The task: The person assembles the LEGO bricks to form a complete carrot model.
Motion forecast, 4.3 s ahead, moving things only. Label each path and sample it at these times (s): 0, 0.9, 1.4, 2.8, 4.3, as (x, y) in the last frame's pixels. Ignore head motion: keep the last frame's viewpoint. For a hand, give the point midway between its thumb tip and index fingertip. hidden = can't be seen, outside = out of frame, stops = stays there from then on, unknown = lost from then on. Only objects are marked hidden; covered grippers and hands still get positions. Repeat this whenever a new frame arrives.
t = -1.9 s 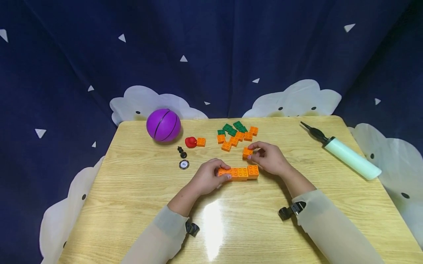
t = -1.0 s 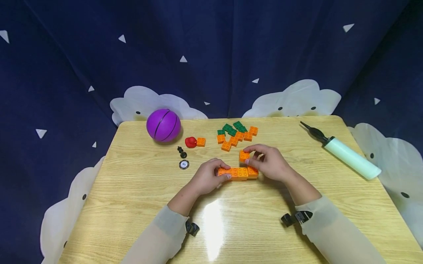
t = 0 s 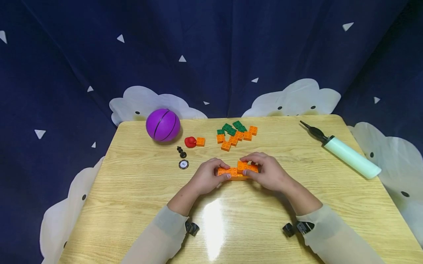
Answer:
right hand: (244, 166) (244, 170) (244, 171) (244, 157) (250, 138)

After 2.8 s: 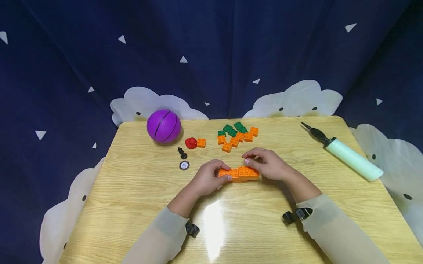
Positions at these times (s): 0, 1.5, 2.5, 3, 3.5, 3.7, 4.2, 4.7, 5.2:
orange square LEGO brick: (249, 137) (249, 137) (249, 146) (246, 148) (242, 152) (240, 154) (235, 162) (233, 169) (233, 171)
right hand: (245, 159) (251, 139) (252, 147) (250, 150) (246, 153) (244, 156) (239, 164) (236, 169) (235, 170)

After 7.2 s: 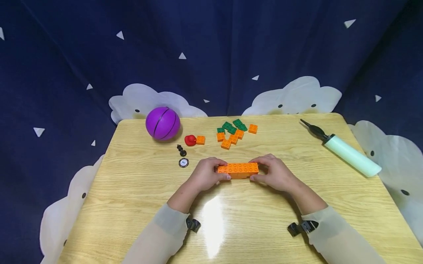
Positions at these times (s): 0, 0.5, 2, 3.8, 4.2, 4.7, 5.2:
orange square LEGO brick: (200, 140) (200, 140) (200, 140) (205, 156) (208, 158) (212, 159) (215, 160)
left hand: (230, 170) (231, 171) (212, 151) (211, 159) (212, 158) (216, 159) (219, 161)

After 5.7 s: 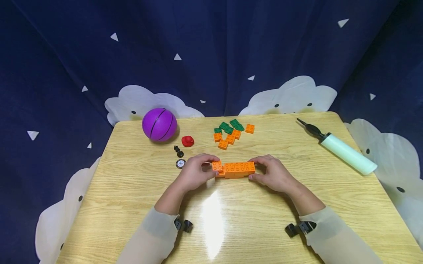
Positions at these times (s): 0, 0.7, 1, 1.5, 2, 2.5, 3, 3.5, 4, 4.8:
left hand: (220, 167) (223, 170) (223, 170) (223, 170) (224, 171) (222, 167) (218, 154) (220, 149) (222, 146) (222, 150)

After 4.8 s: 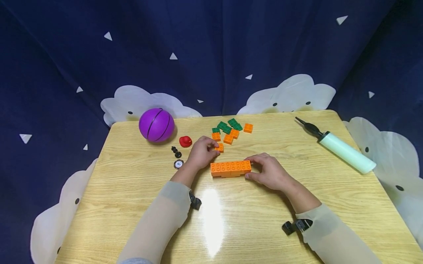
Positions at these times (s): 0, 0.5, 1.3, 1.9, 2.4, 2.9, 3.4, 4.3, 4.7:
orange square LEGO brick: (219, 147) (218, 149) (215, 151) (215, 155) (219, 162) stops
left hand: (220, 150) (219, 151) (217, 152) (219, 155) (222, 163) (224, 166) stops

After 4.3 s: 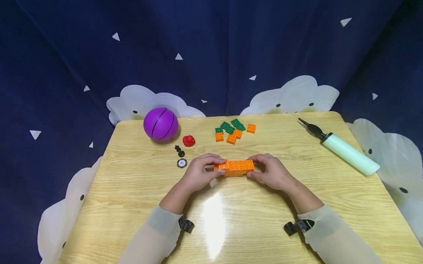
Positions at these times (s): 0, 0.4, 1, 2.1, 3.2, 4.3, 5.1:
left hand: (227, 167) (226, 166) (223, 156) (219, 143) (221, 137) (218, 140) (218, 141)

